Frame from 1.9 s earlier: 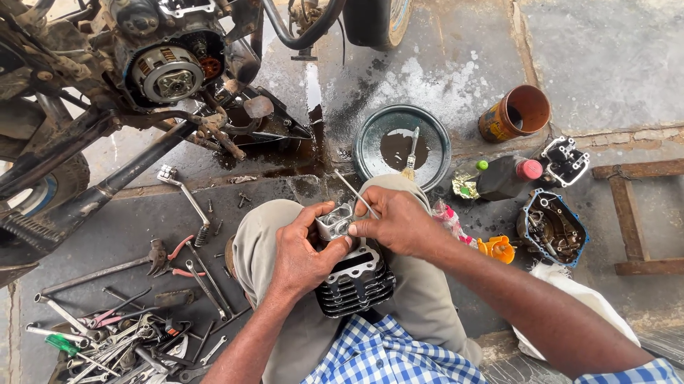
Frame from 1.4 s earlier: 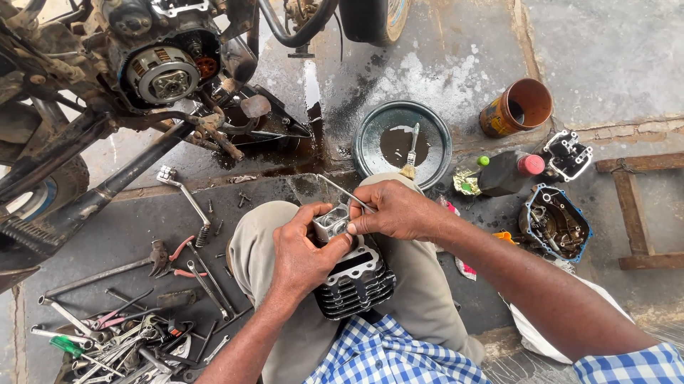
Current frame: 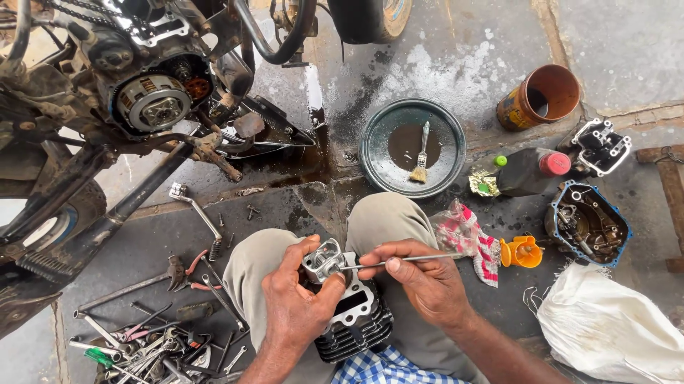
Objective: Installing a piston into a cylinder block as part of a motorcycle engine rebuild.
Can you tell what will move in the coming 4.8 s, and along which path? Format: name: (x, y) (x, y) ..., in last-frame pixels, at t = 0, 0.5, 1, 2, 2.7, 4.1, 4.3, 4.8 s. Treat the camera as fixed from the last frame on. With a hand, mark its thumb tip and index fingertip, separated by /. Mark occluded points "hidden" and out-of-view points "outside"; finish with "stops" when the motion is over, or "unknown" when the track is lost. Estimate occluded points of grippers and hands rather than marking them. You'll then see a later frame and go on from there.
thin bent metal rod tool: (401, 260) (403, 278) (396, 295) (346, 240) (345, 232) (347, 254) (346, 258) (344, 238)
left hand: (333, 273)/(316, 240) (328, 272)/(312, 246) (323, 272)/(310, 245) (346, 275)/(316, 237) (342, 275)/(323, 238) (346, 274)/(333, 246) (343, 276)/(330, 249) (339, 278)/(324, 250)
right hand: (397, 264)/(380, 255) (380, 284)/(366, 269) (368, 291)/(358, 273) (348, 268)/(359, 272) (350, 256)/(361, 258) (357, 265)/(344, 257) (356, 266)/(347, 257) (349, 258)/(346, 251)

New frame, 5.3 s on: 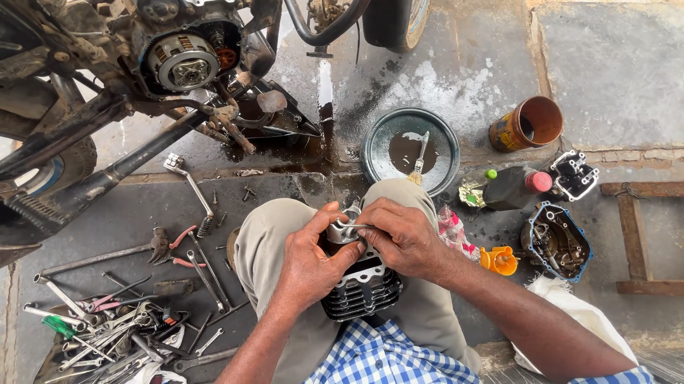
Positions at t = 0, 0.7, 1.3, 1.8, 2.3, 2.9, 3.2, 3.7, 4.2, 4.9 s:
thin bent metal rod tool: (355, 226) (352, 226) (357, 215) (354, 232) (352, 235) (354, 229) (351, 231) (343, 240) (346, 241) (433, 179)
left hand: (360, 248)/(347, 224) (348, 244)/(345, 226) (351, 239)/(352, 224) (351, 239)/(350, 224) (349, 240)/(351, 224) (349, 237)/(350, 222) stops
right hand: (362, 234)/(359, 226) (358, 235)/(354, 228) (369, 230)/(360, 222) (369, 238)/(360, 229) (368, 239)/(359, 230) (369, 238)/(358, 229) (369, 235)/(360, 226) (367, 235)/(357, 225) (371, 236)/(363, 228) (423, 182)/(407, 178)

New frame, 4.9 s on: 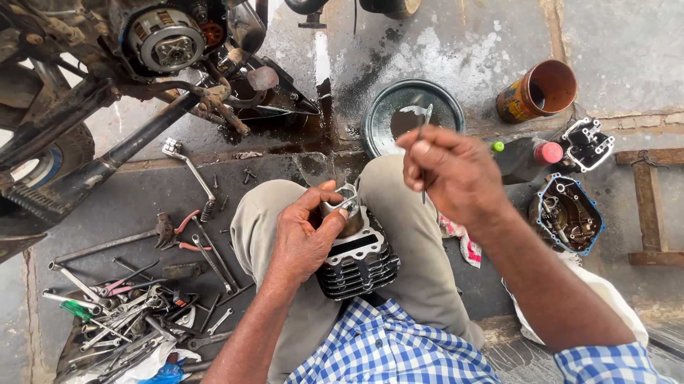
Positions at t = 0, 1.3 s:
thin bent metal rod tool: (423, 153) (408, 195)
right hand: (412, 156)/(396, 152) (403, 199)/(411, 190)

